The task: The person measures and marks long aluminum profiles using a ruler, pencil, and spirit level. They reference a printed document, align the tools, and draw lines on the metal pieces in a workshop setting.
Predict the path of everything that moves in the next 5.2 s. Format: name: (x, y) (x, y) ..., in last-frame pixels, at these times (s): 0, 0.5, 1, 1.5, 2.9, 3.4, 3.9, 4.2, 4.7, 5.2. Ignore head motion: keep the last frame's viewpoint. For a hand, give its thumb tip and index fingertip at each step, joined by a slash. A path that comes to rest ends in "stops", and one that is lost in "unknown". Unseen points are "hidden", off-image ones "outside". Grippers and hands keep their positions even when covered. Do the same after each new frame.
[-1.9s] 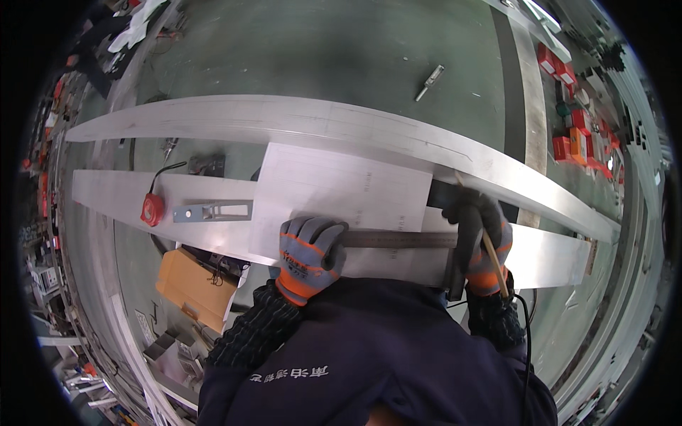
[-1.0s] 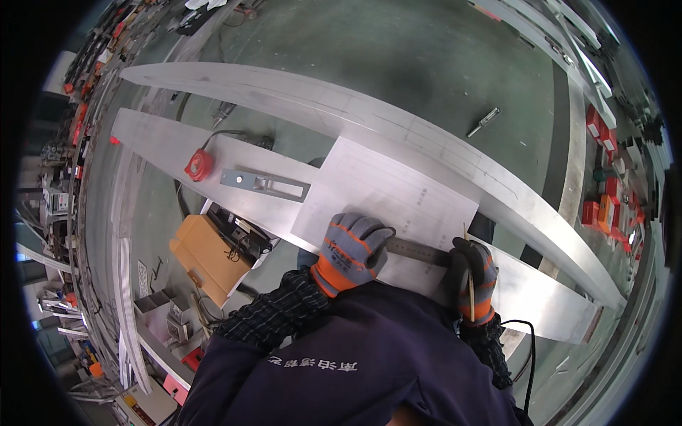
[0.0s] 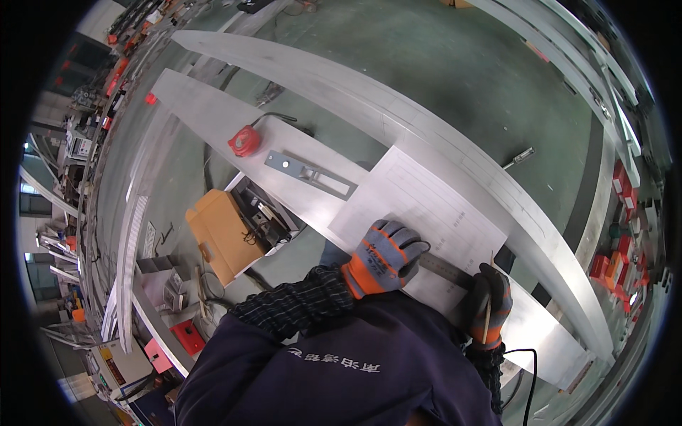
white printed paper sheet: (419, 227) (419, 227) (419, 227) (419, 227) (422, 234) (428, 235) (452, 258) (455, 263) (435, 255) (429, 248)
steel L-shaped square ruler: (448, 271) (450, 272) (448, 273) (449, 273) (445, 270) (457, 262) (479, 266) (475, 263) (451, 264) (427, 265)
wooden pencil: (489, 301) (490, 302) (487, 301) (487, 302) (486, 311) (493, 307) (510, 313) (506, 310) (489, 309) (469, 299)
left hand: (413, 261)/(425, 248) (413, 262)/(425, 247) (411, 261)/(424, 247) (410, 260)/(424, 247) (372, 207)/(355, 172) (391, 216)/(381, 180) (418, 271)/(424, 239) (413, 266)/(409, 225) (410, 241)/(413, 228) (377, 246)/(389, 222)
right hand: (482, 282)/(483, 272) (483, 283)/(485, 271) (479, 283)/(481, 271) (480, 283)/(481, 271) (479, 303)/(486, 286) (483, 304)/(494, 280) (506, 310)/(513, 285) (502, 305)/(511, 279) (489, 299)/(490, 277) (467, 296)/(469, 275)

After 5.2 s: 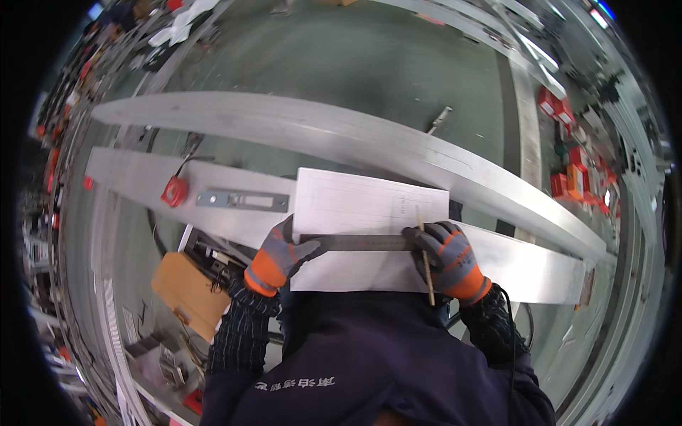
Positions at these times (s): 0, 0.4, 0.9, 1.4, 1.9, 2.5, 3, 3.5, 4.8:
steel L-shaped square ruler: (371, 243) (393, 237) stops
wooden pencil: (425, 257) (543, 210) (496, 132) (494, 176) (493, 111) (491, 109) (494, 112) (492, 122) (503, 178)
long aluminum profile: (368, 141) (368, 141) (368, 141) (350, 135) (315, 78) (320, 82) (328, 84) (322, 72) (328, 84)
left hand: (316, 243)/(320, 218) (316, 237)/(321, 220) (321, 236)/(321, 213) (327, 237)/(320, 210) (339, 235)/(320, 205) (294, 162)/(251, 116) (249, 92)/(256, 59) (257, 70)/(258, 52) (304, 295)/(282, 269)
right hand: (423, 255)/(414, 235) (542, 183)/(546, 152) (474, 140)/(489, 99) (469, 191)/(481, 152) (478, 119)/(482, 88) (477, 116)/(481, 85) (478, 120)/(483, 89) (477, 129)/(485, 100) (487, 174)/(489, 152)

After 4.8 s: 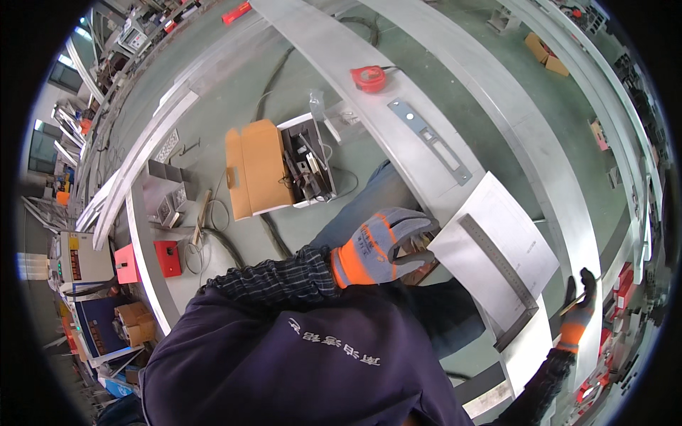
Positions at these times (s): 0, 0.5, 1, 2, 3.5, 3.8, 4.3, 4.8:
steel L-shaped square ruler: (503, 266) (491, 265) (508, 257) (514, 254) (537, 257) (536, 258) (532, 255) (550, 298)
wooden pencil: (579, 297) (513, 299) (523, 300) (519, 301) (530, 311) (526, 310) (522, 300) (525, 342)
long aluminum profile: (522, 122) (535, 170) stops
left hand: (424, 258)/(431, 223) (393, 255)/(400, 219) (385, 245)/(390, 211) (349, 209)/(351, 193) (452, 220)/(471, 196) (458, 219)/(474, 191) (461, 216)/(469, 192) (454, 213)/(466, 191)
right hand: (573, 285)/(584, 273) (510, 291)/(513, 276) (520, 288)/(526, 272) (515, 288)/(524, 274) (529, 290)/(538, 280) (524, 288)/(535, 278) (507, 285)/(529, 274) (522, 324)/(539, 317)

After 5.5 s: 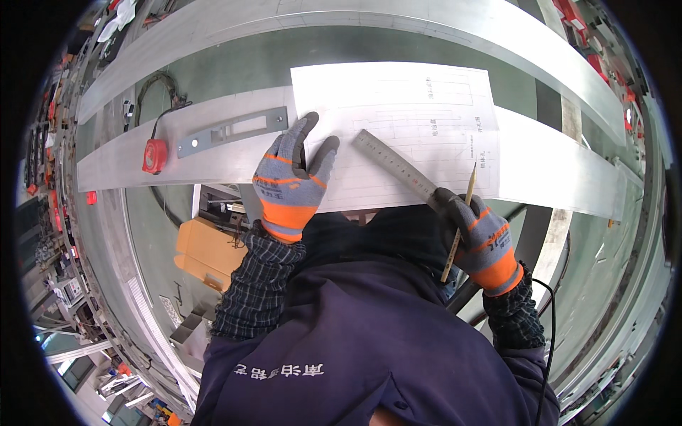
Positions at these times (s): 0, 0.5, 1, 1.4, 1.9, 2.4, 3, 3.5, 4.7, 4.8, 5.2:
white printed paper sheet: (396, 135) (397, 135) (397, 136) (397, 138) (398, 134) (395, 134) (356, 136) (206, 218) hidden hidden hidden
steel L-shaped square ruler: (416, 181) (414, 179) (412, 178) (411, 176) (479, 137) (571, 134) (571, 134) (569, 130) (524, 96) stops
wooden pencil: (459, 224) (458, 223) (458, 225) (459, 225) (510, 212) (564, 174) hidden hidden (539, 133) (541, 134) (536, 130)
gray slotted metal lock plate: (232, 130) (232, 130) (232, 130) (232, 130) (232, 130) (232, 130) (232, 130) (232, 130) (242, 125) (242, 117) (238, 121)
left hand: (329, 145)/(311, 119) (334, 146)/(314, 119) (330, 147)/(313, 119) (331, 148)/(314, 119) (329, 150)/(312, 121) (326, 146)/(309, 120) (275, 178)/(255, 151) (198, 282)/(191, 278) (219, 148)/(206, 121) (222, 145)/(211, 117) (210, 148)/(200, 130)
right hand: (449, 233)/(441, 193) (447, 229)/(440, 193) (448, 230)/(440, 193) (450, 238)/(439, 193) (498, 193)/(499, 169) (563, 158)/(570, 147) (561, 160)/(573, 138) (568, 142)/(571, 127) (536, 117)/(535, 100) (538, 122)/(538, 104) (534, 128)/(531, 101)

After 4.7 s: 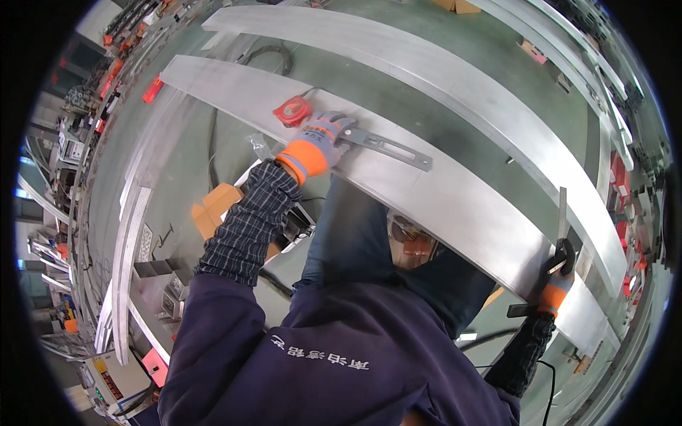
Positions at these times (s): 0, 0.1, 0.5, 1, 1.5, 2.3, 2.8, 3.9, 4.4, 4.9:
steel L-shaped square ruler: (562, 234) (562, 236) (559, 235) (554, 235) (589, 281) (556, 143) (555, 148) (566, 161) stops
wooden pencil: (558, 265) (559, 266) (557, 263) (555, 267) (610, 252) (569, 176) (574, 189) (543, 253) (545, 262) (587, 237)
long aluminum profile: (426, 189) (426, 189) (426, 189) (426, 189) (426, 189) (426, 189) (426, 189) (415, 188) (412, 169) (419, 171)
red tape measure: (293, 111) (293, 111) (298, 109) (304, 100) (350, 51) (417, 43) stops
gray slotted metal lock plate: (384, 147) (387, 142) (390, 143) (355, 96) (400, 40) (379, 16) (376, 29) stops
left hand: (345, 148)/(351, 121) (348, 147)/(356, 121) (344, 142)/(348, 124) (315, 119)/(310, 98) (350, 69)/(349, 43) (347, 37)/(355, 22) (338, 44)/(339, 30) (318, 134)/(334, 105) (314, 122)/(334, 98) (321, 123)/(336, 93)
right hand: (562, 253)/(566, 241) (561, 257)/(567, 245) (556, 261)/(563, 241) (549, 258)/(560, 243) (615, 239)/(627, 223) (568, 169)/(569, 150) (573, 186)/(576, 169) (509, 263)/(536, 236) (509, 269)/(546, 247) (575, 217)/(593, 211)

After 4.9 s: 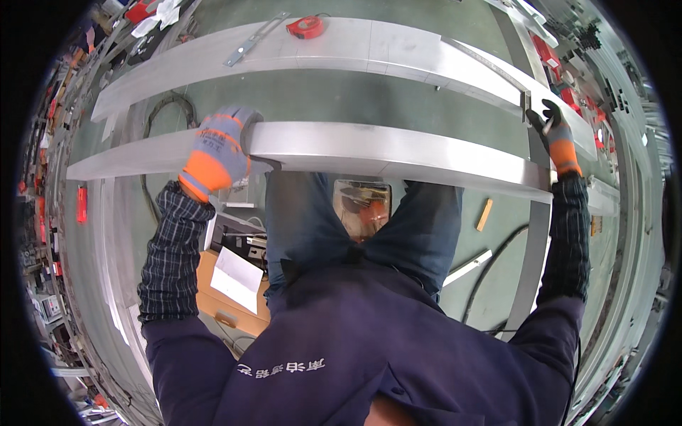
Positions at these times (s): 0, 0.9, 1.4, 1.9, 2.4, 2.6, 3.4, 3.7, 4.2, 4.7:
wooden pencil: (548, 126) (525, 103) (533, 98) (543, 101) (524, 97) (526, 99) (524, 96) (522, 97) (520, 98) hidden
long aluminum profile: (373, 151) (381, 136) (388, 136) (395, 133) (382, 132) (385, 132) (384, 133) (383, 134) (382, 138) (393, 139)
left hand: (255, 158)/(253, 120) (242, 125)/(249, 87) (248, 121)/(254, 85) (268, 118)/(264, 76) (257, 123)/(253, 89) (261, 123)/(255, 85) (263, 126)/(256, 86) (257, 122)/(255, 84) (257, 137)/(253, 97) (261, 137)/(260, 96)
right hand: (529, 114)/(542, 101) (517, 103)/(527, 112) (527, 106)/(529, 106) (539, 111)/(543, 114) (518, 100)/(527, 111) (519, 100)/(529, 111) (519, 100)/(530, 113) (516, 103)/(525, 112) (514, 98)/(521, 112) (537, 113)/(538, 106)

